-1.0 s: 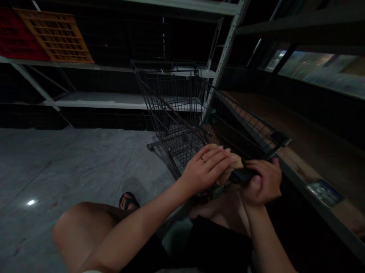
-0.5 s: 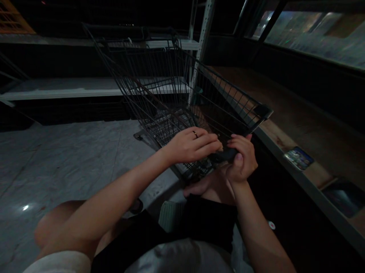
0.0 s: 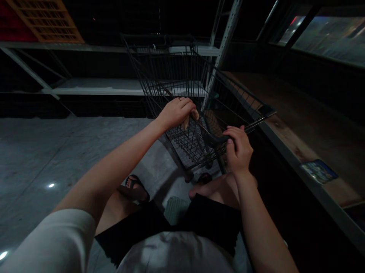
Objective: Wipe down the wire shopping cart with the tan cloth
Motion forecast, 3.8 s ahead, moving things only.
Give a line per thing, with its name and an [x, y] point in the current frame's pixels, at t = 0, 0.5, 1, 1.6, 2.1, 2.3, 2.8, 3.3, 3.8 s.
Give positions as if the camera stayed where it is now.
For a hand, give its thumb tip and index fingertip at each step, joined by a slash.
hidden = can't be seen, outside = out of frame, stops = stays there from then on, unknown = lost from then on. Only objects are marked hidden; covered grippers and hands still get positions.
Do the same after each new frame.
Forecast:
tan cloth: [191, 116] [211, 140] [187, 168] [199, 152] [194, 167] [185, 174] [186, 168] [189, 125] [160, 101]
wire shopping cart: [193, 102] [188, 101] [185, 104] [187, 107] [187, 108] [188, 109] [185, 109] [191, 105] [195, 110]
left hand: [193, 109]/[193, 109] [204, 158]/[214, 150] [182, 175]/[191, 165] [194, 163]/[199, 151] [188, 180]/[196, 172] [182, 178]/[188, 169] [182, 175]/[188, 170] [199, 129]/[197, 115] [173, 98]/[179, 85]
right hand: [230, 141]/[222, 136] [227, 140]/[219, 136] [225, 141]/[219, 135] [220, 145]/[214, 138] [221, 143]/[215, 137] [220, 144]/[214, 138] [219, 139]/[215, 139] [207, 127]/[209, 140] [204, 134]/[207, 142]

